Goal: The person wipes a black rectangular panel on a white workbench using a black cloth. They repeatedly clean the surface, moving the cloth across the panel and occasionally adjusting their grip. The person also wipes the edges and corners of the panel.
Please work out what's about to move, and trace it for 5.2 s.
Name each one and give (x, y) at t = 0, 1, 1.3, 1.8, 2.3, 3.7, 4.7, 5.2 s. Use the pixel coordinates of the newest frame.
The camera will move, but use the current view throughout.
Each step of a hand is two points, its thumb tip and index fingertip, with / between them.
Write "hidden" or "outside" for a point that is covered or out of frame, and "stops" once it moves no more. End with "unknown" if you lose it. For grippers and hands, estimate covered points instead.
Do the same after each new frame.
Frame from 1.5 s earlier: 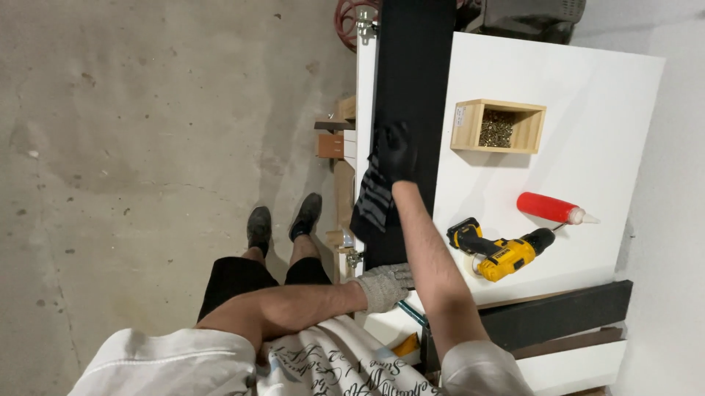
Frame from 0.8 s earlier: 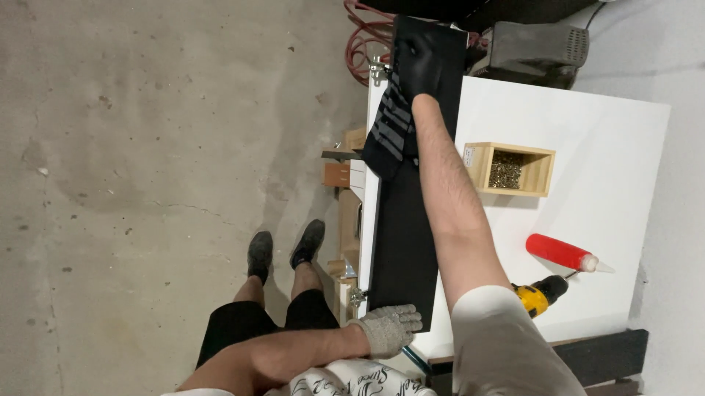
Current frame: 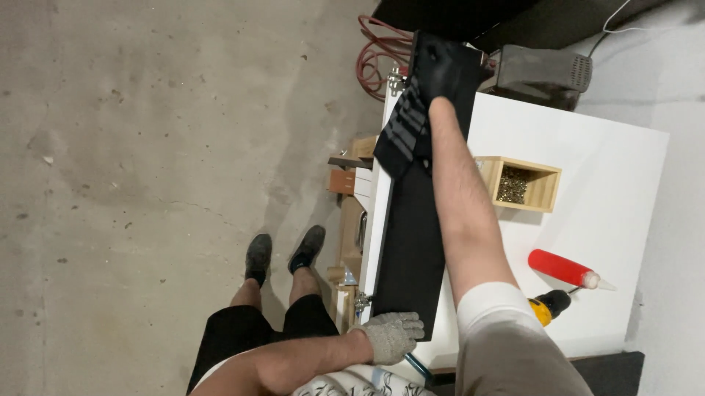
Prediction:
black cloth with grey stripes: (408, 123) (409, 119) (400, 119) (397, 253) (409, 266) (438, 26) (446, 45) (404, 298)
teal marker pen: (418, 366) (418, 366) (418, 366) (418, 366) (325, 293) outside outside outside
left hand: (406, 355)/(412, 345) (407, 349)/(413, 339) (408, 349)/(415, 337) (398, 339)/(401, 330) (324, 291)/(322, 274) (418, 35)/(424, 20) (433, 20)/(426, 16) (431, 11)/(418, 3)
right hand: (427, 51)/(424, 49) (423, 45)/(432, 43) (421, 63)/(426, 60) (446, 234)/(453, 227) (410, 280)/(415, 268) (431, 14)/(434, 23) (447, 45)/(437, 60) (418, 285)/(409, 288)

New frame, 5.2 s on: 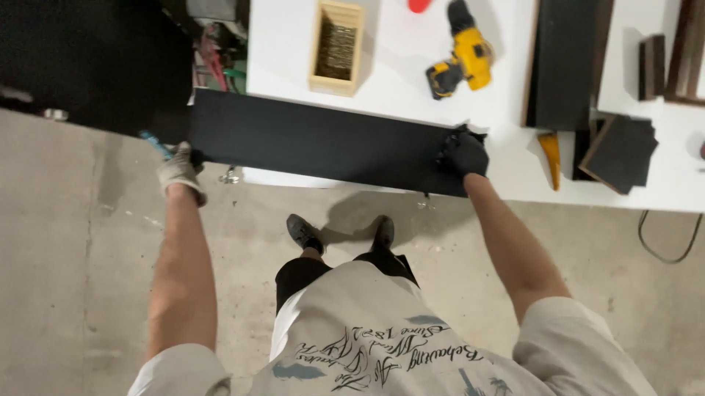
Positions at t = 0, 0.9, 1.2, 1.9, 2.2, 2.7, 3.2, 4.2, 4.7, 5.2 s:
black cloth with grey stripes: (454, 150) (460, 175) (420, 179) (323, 144) (223, 139) (261, 122) (435, 144) (466, 169) (484, 121) (483, 116)
teal marker pen: (156, 145) (346, 144) (345, 144) (321, 186) (336, 186) (340, 184) (333, 170) (348, 160) (344, 166) (386, 209)
left hand: (188, 141)/(183, 150) (340, 151)/(324, 132) (340, 151)/(324, 132) (329, 182)/(320, 169) (338, 182)/(331, 167) (340, 185)/(334, 165) (312, 165)/(301, 157) (344, 165)/(324, 147) (343, 172)/(332, 162) (380, 230)/(368, 223)
right hand: (443, 137)/(446, 142) (442, 186)/(442, 182) (409, 189)/(412, 183) (311, 151)/(315, 147) (217, 152)/(221, 145) (257, 127)/(257, 120) (422, 146)/(423, 139) (458, 169)/(458, 175) (473, 114)/(464, 114) (366, 223)/(374, 218)

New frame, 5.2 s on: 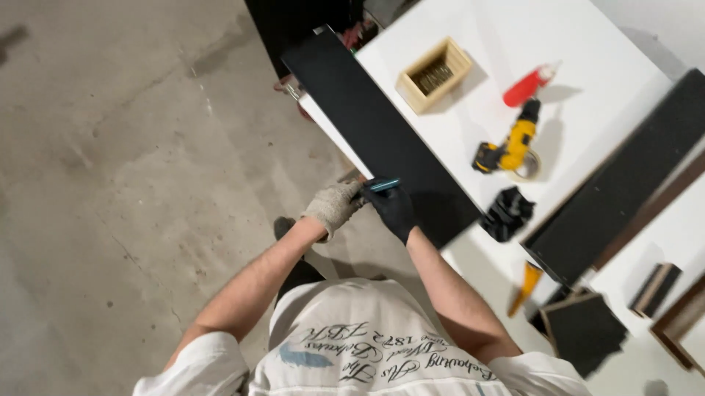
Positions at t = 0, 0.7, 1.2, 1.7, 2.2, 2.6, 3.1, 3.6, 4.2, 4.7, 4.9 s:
teal marker pen: (381, 186) (374, 46) (343, 61) (311, 47) (306, 27) (310, 44) (308, 23) (308, 20) (309, 16) (309, 21) (310, 24)
left hand: (362, 202)/(359, 192) (249, 52)/(260, 51) (321, 22)/(325, 25) (316, 29)/(324, 36) (314, 34)/(322, 35) (320, 21)/(317, 24) (321, 34)/(325, 42) stops
right hand: (358, 189)/(366, 193) (362, 37)/(361, 42) (340, 46)/(342, 49) (316, 34)/(316, 41) (309, 22)/(310, 25) (315, 35)/(316, 40) (311, 17)/(314, 20) (311, 14)/(314, 18) (313, 11)/(315, 14) (311, 16)/(315, 17) (313, 20)/(315, 21)

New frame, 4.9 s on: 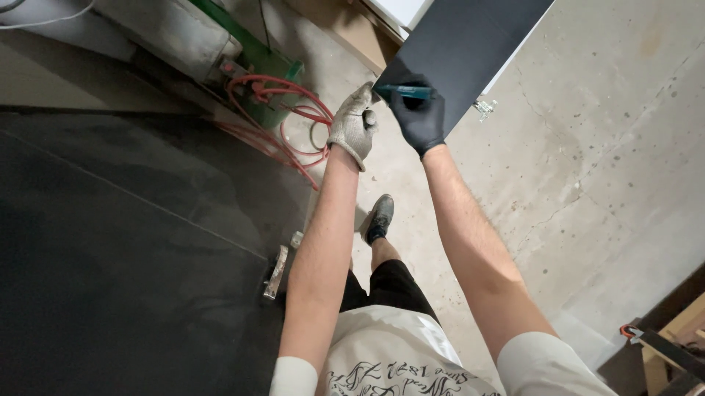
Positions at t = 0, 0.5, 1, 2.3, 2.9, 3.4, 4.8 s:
black cloth with grey stripes: outside outside outside outside outside outside (488, 28)
teal marker pen: (405, 91) (515, 135) outside outside outside (617, 66) (545, 140)
left hand: (369, 87)/(369, 85) (428, 115)/(445, 97) outside outside outside (645, 22)/(622, 34) (555, 96)/(549, 104)
right hand: (392, 89)/(399, 84) (488, 133)/(491, 129) outside outside outside outside outside

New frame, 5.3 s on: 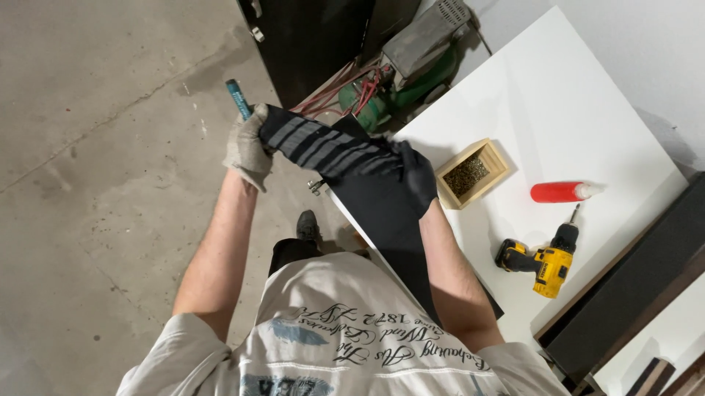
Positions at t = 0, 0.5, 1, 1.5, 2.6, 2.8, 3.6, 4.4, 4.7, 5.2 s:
black cloth with grey stripes: (328, 150) (385, 176) (353, 149) (346, 152) (356, 145) (358, 150) (366, 151) (366, 152) (346, 152) (347, 151)
teal marker pen: (239, 100) (304, 164) (311, 125) (318, 131) (317, 131) (314, 129) (315, 128) (314, 128) (317, 129) (317, 133)
left hand: (267, 105)/(266, 112) (319, 167)/(317, 180) (323, 131)/(313, 131) (330, 145)/(324, 140) (326, 140)/(322, 141) (315, 139)/(314, 139) (323, 140)/(319, 137) (324, 139)/(319, 136) (324, 145)/(320, 141) (326, 149)/(322, 142)
right hand: (404, 139)/(394, 150) (396, 138)/(394, 129) (349, 120)/(346, 116) (330, 136)/(330, 129) (352, 118)/(349, 113) (351, 124)/(351, 117) (355, 129)/(354, 119) (355, 133)/(356, 123) (329, 134)/(329, 128) (328, 132)/(329, 125)

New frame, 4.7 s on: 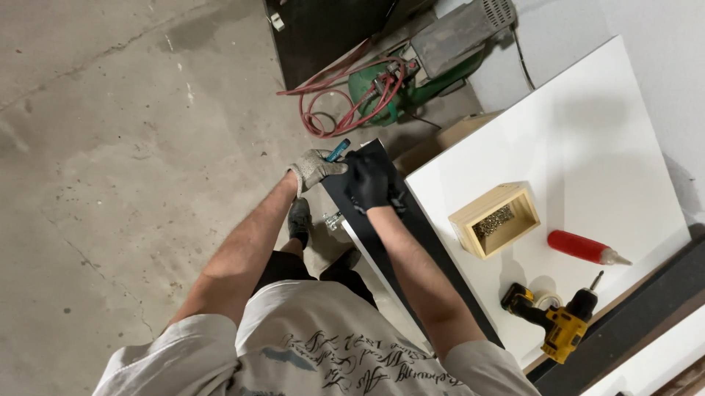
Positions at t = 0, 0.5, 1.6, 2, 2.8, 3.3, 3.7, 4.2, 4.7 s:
black cloth with grey stripes: (369, 185) (370, 183) (392, 195) (408, 224) (364, 182) (409, 236) (412, 244) (409, 251) (492, 372)
teal marker pen: (337, 151) (335, 151) (331, 152) (331, 153) (319, 143) (319, 148) (321, 143) (316, 138) (331, 155)
left hand: (344, 171)/(339, 163) (343, 170)/(339, 162) (342, 162)/(333, 165) (342, 158)/(333, 165) (331, 159)/(327, 165) (333, 160)/(327, 164) (335, 159)/(326, 163) (327, 154)/(319, 155) (339, 162)/(324, 170)
right hand: (352, 161)/(353, 154) (350, 158)/(353, 150) (384, 172)/(387, 163) (397, 196)/(401, 186) (352, 158)/(356, 161) (407, 206)/(408, 209) (407, 214)/(411, 211) (407, 230)/(412, 215) (502, 352)/(500, 347)

